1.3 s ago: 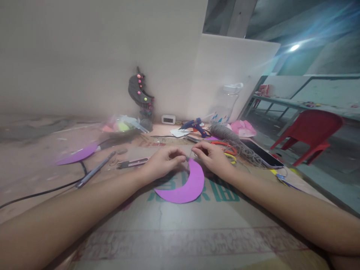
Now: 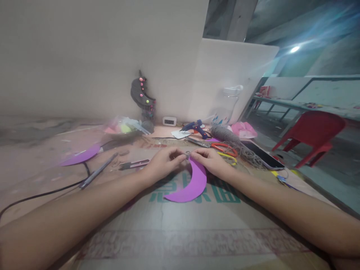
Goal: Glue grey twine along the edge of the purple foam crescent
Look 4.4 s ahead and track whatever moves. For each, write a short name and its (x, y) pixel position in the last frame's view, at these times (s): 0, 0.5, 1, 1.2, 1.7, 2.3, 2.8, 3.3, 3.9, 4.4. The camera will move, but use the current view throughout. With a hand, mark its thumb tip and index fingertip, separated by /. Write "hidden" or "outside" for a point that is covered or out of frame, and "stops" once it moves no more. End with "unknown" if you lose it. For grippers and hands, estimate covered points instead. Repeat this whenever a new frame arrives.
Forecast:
purple foam crescent: (197, 183) (198, 187) (201, 182) (201, 182) (201, 181) (195, 172) (197, 166) (195, 171) (195, 175) (195, 172)
grey twine strand: (188, 155) (187, 156) (187, 153) (187, 154) (186, 153) (182, 149) (181, 140) (182, 147) (183, 150) (181, 148)
left hand: (186, 157)/(186, 159) (187, 160)/(187, 163) (187, 156)/(185, 160) (187, 156)/(185, 160) (187, 156)/(185, 160) (188, 160)/(188, 165) (171, 140)/(170, 153) (181, 150)/(182, 145) (182, 152)/(183, 149) (179, 146)/(179, 151)
right hand: (190, 155)/(192, 162) (189, 158)/(190, 161) (192, 149)/(191, 160) (197, 144)/(192, 148) (196, 144)/(198, 150) (192, 151)/(195, 158) (195, 147)/(199, 155) (192, 150)/(196, 157) (191, 153)/(194, 160) (192, 151)/(195, 158)

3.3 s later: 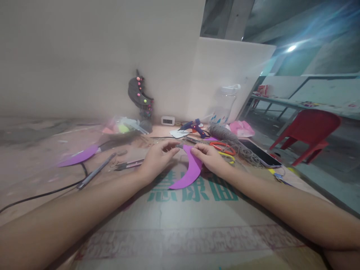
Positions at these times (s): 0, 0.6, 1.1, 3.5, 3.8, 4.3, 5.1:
purple foam crescent: (193, 170) (193, 174) (193, 171) (199, 147) (192, 142) (193, 139) (192, 138)
blue hot glue gun: (192, 125) (192, 125) (192, 125) (202, 118) (221, 114) (205, 152) (204, 152)
grey twine strand: (181, 146) (181, 149) (179, 147) (181, 154) (176, 150) stops
left hand: (179, 149)/(180, 145) (180, 151)/(181, 148) (177, 145)/(177, 150) (180, 149)/(176, 159) (175, 145)/(173, 155) stops
right hand: (190, 149)/(194, 156) (189, 152)/(192, 159) (191, 150)/(193, 157) (201, 127)/(203, 126) (212, 124)/(211, 126) (199, 160)/(199, 157) (199, 158)/(205, 158)

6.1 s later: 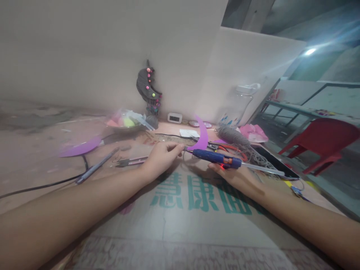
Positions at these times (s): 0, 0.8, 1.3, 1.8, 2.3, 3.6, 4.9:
purple foam crescent: (202, 140) (203, 140) (203, 140) (204, 140) (203, 145) (209, 145) (207, 161)
blue hot glue gun: (216, 157) (216, 157) (217, 156) (217, 155) (239, 131) hidden (200, 126)
grey twine strand: (183, 152) (184, 152) (184, 152) (184, 152) (184, 153) (187, 154) (197, 157)
left hand: (184, 145)/(181, 157) (185, 145)/(181, 157) (185, 145)/(181, 157) (185, 146)/(181, 157) (185, 146)/(182, 157) (187, 147)/(183, 159) (189, 156)/(185, 166)
right hand: (209, 164)/(213, 164) (209, 162)/(214, 163) (210, 161)/(216, 162) (210, 160)/(215, 161) (234, 134)/(226, 137) unknown

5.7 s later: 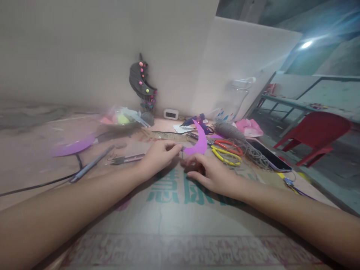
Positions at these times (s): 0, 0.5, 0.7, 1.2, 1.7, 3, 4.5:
purple foam crescent: (201, 145) (201, 145) (198, 153) (198, 161) stops
grey twine strand: (183, 154) (186, 153) (187, 155) (188, 157) (189, 159) (192, 156) (190, 159)
left hand: (182, 146)/(178, 157) (184, 149)/(179, 160) (184, 151)/(180, 161) (186, 155)/(181, 166) (187, 156)/(183, 168) (188, 161)/(192, 158) (189, 155)/(186, 164)
right hand: (190, 174)/(188, 167) (198, 159)/(193, 153) (197, 158)/(195, 157) stops

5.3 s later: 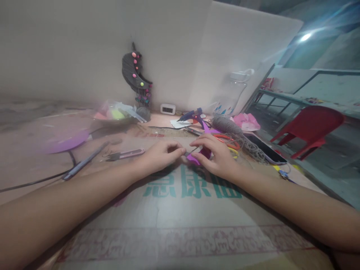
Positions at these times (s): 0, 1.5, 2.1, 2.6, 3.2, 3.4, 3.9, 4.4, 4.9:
left hand: (187, 150)/(184, 159) (184, 145)/(183, 153) (185, 152)/(190, 140) (187, 157)/(190, 145) (184, 155)/(189, 143) (185, 155)/(189, 143) (186, 158)/(191, 144) (177, 138)/(178, 140) (177, 142)/(178, 137)
right hand: (194, 154)/(191, 147) (193, 154)/(193, 156) stops

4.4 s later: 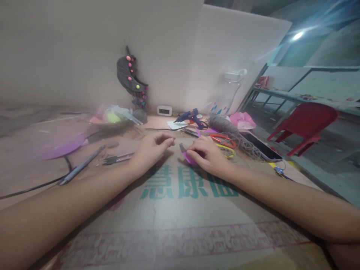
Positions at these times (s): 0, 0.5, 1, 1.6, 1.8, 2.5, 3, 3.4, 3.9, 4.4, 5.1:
purple foam crescent: (191, 158) (190, 158) (191, 157) (190, 158) (190, 158) (190, 157) (196, 146) (195, 146) (190, 155) (191, 159) (192, 158)
grey twine strand: (183, 149) (182, 148) (183, 148) (182, 148) (182, 148) (183, 148) (192, 135) (191, 135) (184, 146) (183, 151) (184, 150)
left hand: (173, 140)/(174, 141) (174, 143)/(174, 138) (170, 144)/(175, 139) (174, 145)/(175, 143) (172, 144)/(176, 142) (177, 145)/(176, 149) (184, 165)/(189, 165) (183, 151)/(180, 172) (181, 149)/(183, 137) (182, 148)/(182, 150) (183, 149)/(182, 154)
right hand: (188, 152)/(189, 157) (188, 151)/(189, 157) (188, 152)/(189, 156) (188, 152)/(190, 157) (188, 151)/(189, 156) (188, 151)/(189, 157) (195, 139)/(196, 146) (195, 140)/(195, 146) (189, 149)/(189, 154) (189, 153)/(188, 157) (190, 150)/(188, 151)

